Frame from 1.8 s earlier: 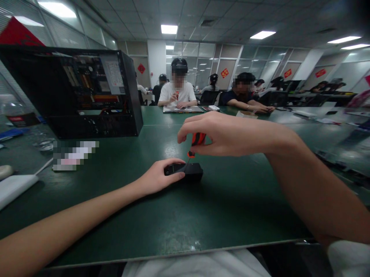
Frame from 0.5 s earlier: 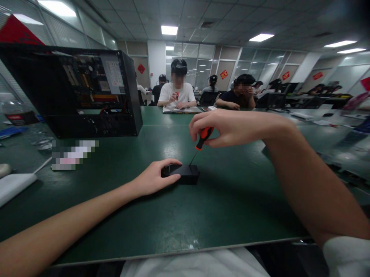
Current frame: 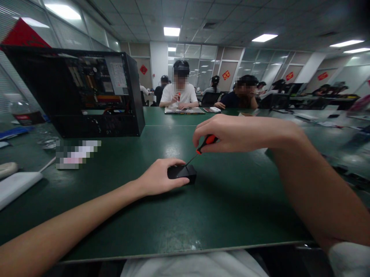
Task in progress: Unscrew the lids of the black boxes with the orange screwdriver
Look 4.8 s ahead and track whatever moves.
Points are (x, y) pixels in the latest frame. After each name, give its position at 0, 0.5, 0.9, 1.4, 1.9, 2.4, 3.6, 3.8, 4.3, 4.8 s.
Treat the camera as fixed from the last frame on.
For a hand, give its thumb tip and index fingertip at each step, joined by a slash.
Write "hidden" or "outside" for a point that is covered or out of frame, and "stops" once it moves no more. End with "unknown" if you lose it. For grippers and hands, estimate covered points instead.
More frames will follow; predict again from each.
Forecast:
orange and black screwdriver: (202, 148) (221, 163) (222, 163) (222, 164) (206, 170) (205, 169) (212, 166) (214, 163) (206, 168) (208, 164)
right hand: (206, 151)/(197, 152) (221, 170)/(217, 174) (223, 170)/(214, 169) (222, 172)/(214, 170) (204, 167)/(213, 171) (201, 165)/(210, 168) (207, 162)/(221, 160) (206, 166)/(224, 162) (198, 167)/(219, 165) (202, 157)/(212, 165)

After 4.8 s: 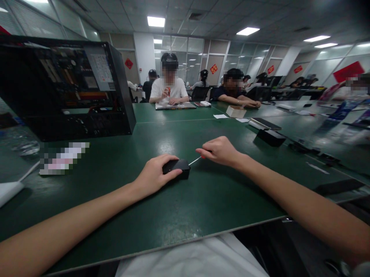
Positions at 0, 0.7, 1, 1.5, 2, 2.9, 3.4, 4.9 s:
orange and black screwdriver: (203, 157) (203, 157) (200, 160) (201, 155) (190, 159) (197, 155) (200, 156) (213, 150)
right hand: (196, 150)/(207, 157) (196, 150)/(203, 160) (192, 153)/(202, 165) (193, 149)/(202, 157) (187, 156)/(193, 162) (195, 162)/(198, 160) (197, 162)/(203, 162) (208, 154)/(222, 156)

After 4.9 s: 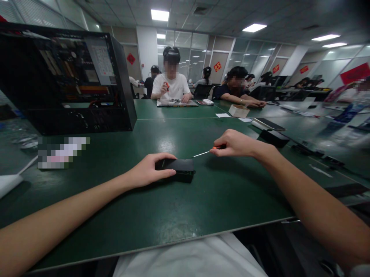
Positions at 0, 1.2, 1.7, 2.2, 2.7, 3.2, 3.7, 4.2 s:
orange and black screwdriver: (215, 149) (191, 158) (191, 157) (188, 159) (198, 157) (195, 157) (194, 157) (212, 158)
black box lid: (178, 165) (177, 165) (177, 165) (177, 166) (177, 165) (176, 157) (162, 153) (162, 156)
left hand: (177, 173)/(178, 162) (175, 173)/(177, 163) (176, 173)/(177, 163) (176, 174)/(177, 162) (177, 173)/(177, 161) (174, 156)/(174, 157) (162, 149)/(160, 152) (159, 153)/(158, 154)
right hand: (209, 153)/(224, 155) (194, 162)/(188, 159) (195, 163)/(189, 160) (192, 165)/(185, 162) (199, 162)/(196, 158) (196, 159)/(195, 157) (190, 160)/(185, 154) (180, 179)/(171, 162)

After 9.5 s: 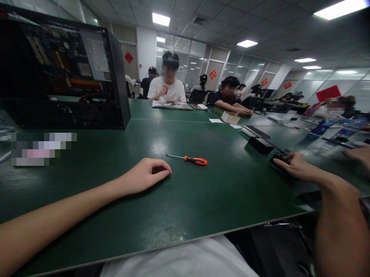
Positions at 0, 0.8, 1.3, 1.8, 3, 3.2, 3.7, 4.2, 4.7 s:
orange and black screwdriver: (190, 159) (190, 159) (190, 159) (186, 154) (187, 151) (188, 151) (183, 149) (194, 155) (189, 157)
black box: (260, 145) (240, 137) (166, 168) (171, 168) (168, 163) (168, 163) (165, 165) (164, 161) (164, 162)
left hand: (171, 173)/(171, 176) (166, 161)/(167, 164) (165, 171)/(165, 162) (166, 170)/(167, 159) (167, 170)/(165, 158) (169, 168)/(169, 158) (167, 168)/(168, 157) (166, 159)/(168, 157) (166, 159)/(168, 157)
right hand: (273, 158)/(285, 159) (239, 137)/(244, 137) (173, 179)/(176, 169) (187, 158)/(186, 156) (175, 161)/(183, 162) (175, 162)/(184, 160) (182, 150)/(183, 150) (197, 162)/(197, 163) (194, 165)/(191, 164)

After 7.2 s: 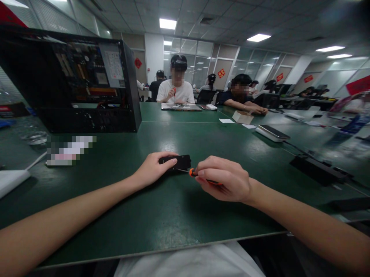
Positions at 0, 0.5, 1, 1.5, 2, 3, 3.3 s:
orange and black screwdriver: (195, 173) (194, 177) (194, 176) (194, 169) (197, 170) (220, 139) (212, 148)
black box: (177, 162) (177, 163) (177, 163) (177, 163) (177, 164) (166, 165) (169, 165)
left hand: (178, 160)/(180, 157) (178, 160)/(181, 157) (177, 161)/(180, 157) (178, 160)/(181, 157) (178, 160)/(181, 157) (169, 157)/(171, 157) (178, 169)/(178, 159)
right hand: (200, 181)/(197, 180) (199, 184)/(196, 187) (200, 184)/(195, 184) (204, 178)/(194, 176) (207, 176)/(197, 172) (219, 133)/(228, 137) (213, 140)/(220, 145)

